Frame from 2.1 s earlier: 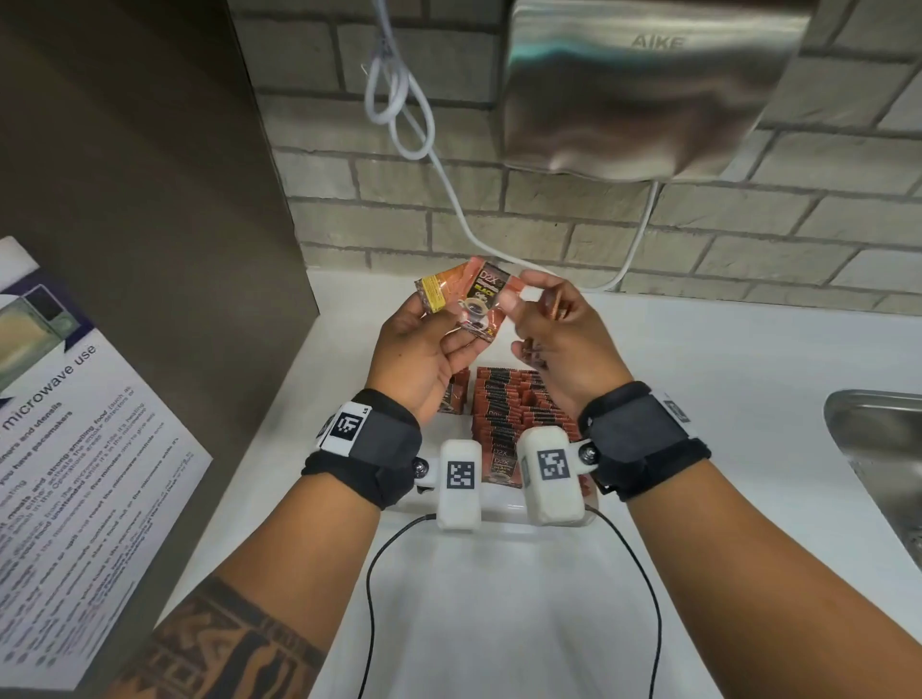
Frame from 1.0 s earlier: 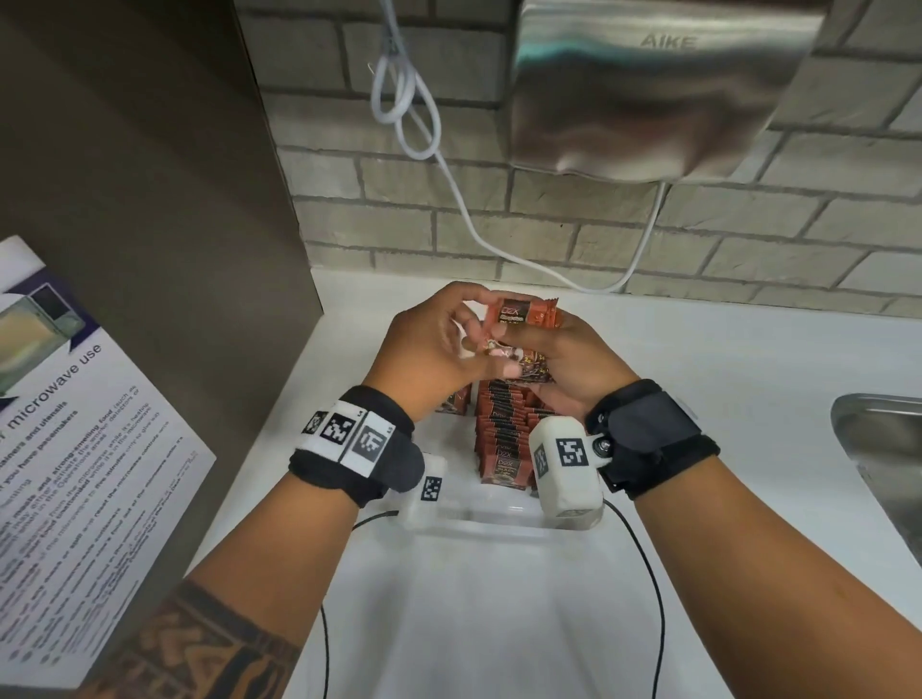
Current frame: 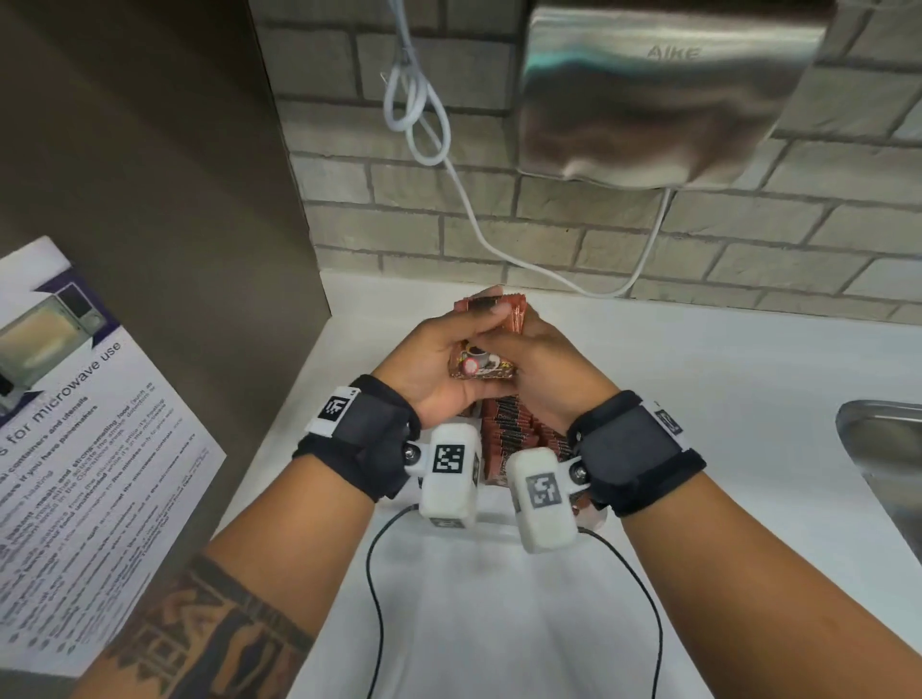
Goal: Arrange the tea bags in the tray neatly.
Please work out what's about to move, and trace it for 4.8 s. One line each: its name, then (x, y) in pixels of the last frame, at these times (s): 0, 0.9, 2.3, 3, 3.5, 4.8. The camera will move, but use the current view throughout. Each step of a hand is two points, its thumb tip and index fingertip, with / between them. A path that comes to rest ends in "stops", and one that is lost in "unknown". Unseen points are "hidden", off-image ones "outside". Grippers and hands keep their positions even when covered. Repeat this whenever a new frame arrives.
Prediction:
bunch of orange tea sachets: (488, 337) (446, 330) (435, 448) (433, 446) (432, 386) (430, 446)
left hand: (516, 314)/(524, 308) (476, 370)/(477, 322) (461, 449)/(451, 447) (462, 437)/(459, 423) (447, 408)/(457, 397) (456, 444)/(451, 441)
right hand: (468, 323)/(467, 309) (473, 323)/(470, 317) (471, 381)/(475, 386) (475, 374)/(469, 379) (449, 384)/(455, 372) (472, 382)/(474, 388)

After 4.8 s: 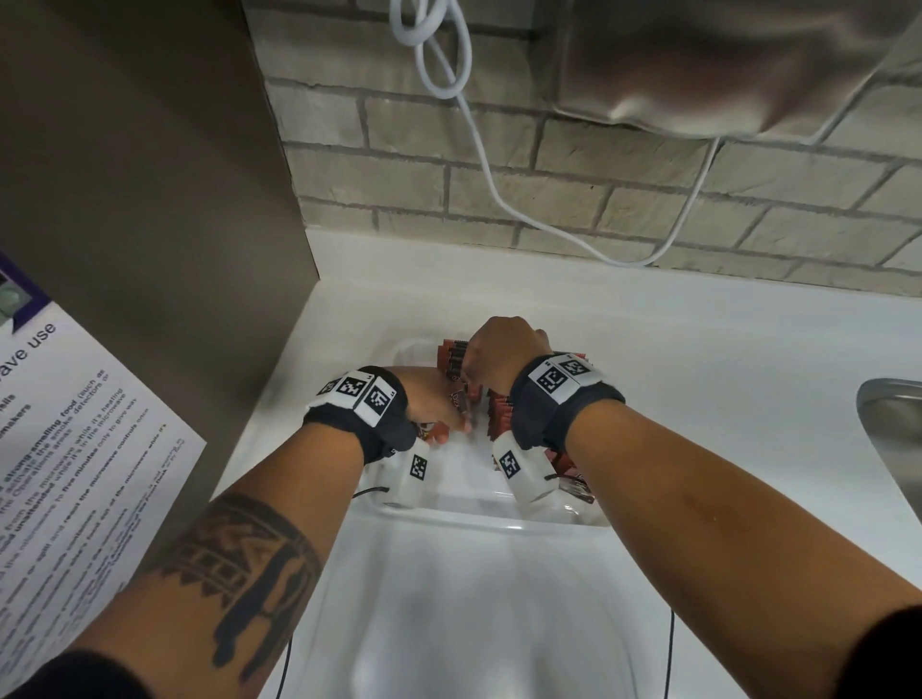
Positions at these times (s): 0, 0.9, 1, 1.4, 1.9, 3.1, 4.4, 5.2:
bunch of orange tea sachets: (435, 429) (439, 428) (438, 428) (439, 355) (405, 363) (438, 429) (441, 411) (439, 434)
left hand: (464, 428)/(457, 423) (472, 424)/(462, 420) (471, 424)/(463, 420) (469, 375)/(467, 372) (436, 399)/(413, 400) (467, 428)/(454, 428) (445, 438)/(438, 437) (461, 435)/(458, 435)
right hand: (482, 360)/(485, 367) (488, 348)/(481, 354) (493, 345)/(483, 352) (464, 357)/(468, 348) (482, 350)/(476, 358) (483, 368)/(475, 374) (485, 368)/(483, 378) (488, 370)/(488, 375)

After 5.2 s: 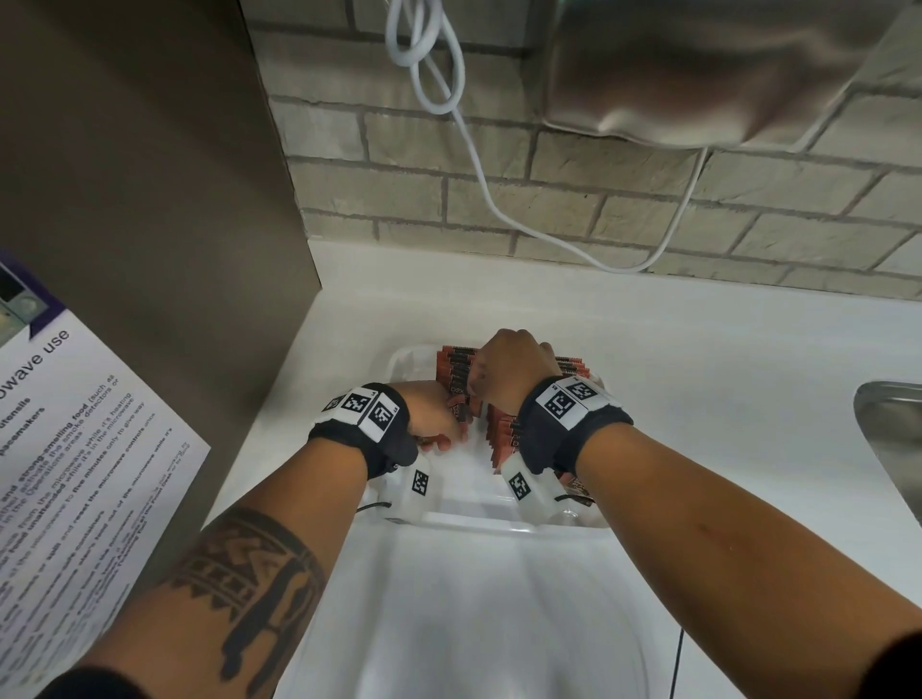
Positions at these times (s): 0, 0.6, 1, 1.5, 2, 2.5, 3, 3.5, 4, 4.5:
bunch of orange tea sachets: (438, 438) (435, 440) (448, 382) (447, 357) (461, 393) stops
left hand: (460, 439)/(456, 439) (460, 439)/(454, 439) (441, 423)/(457, 414) (456, 404)/(458, 374) (443, 435)/(446, 437) (449, 435)/(464, 440) (460, 428)/(462, 429) (455, 429)/(456, 431) (406, 378)/(413, 386) (366, 411)/(378, 393)
right hand: (485, 375)/(485, 380) (488, 371)/(484, 382) (462, 373)/(459, 368) (464, 340)/(467, 341) (478, 371)/(475, 382) (473, 377)/(471, 386) (481, 370)/(475, 380) (502, 357)/(496, 370) (619, 367)/(607, 375) (617, 444)/(618, 434)

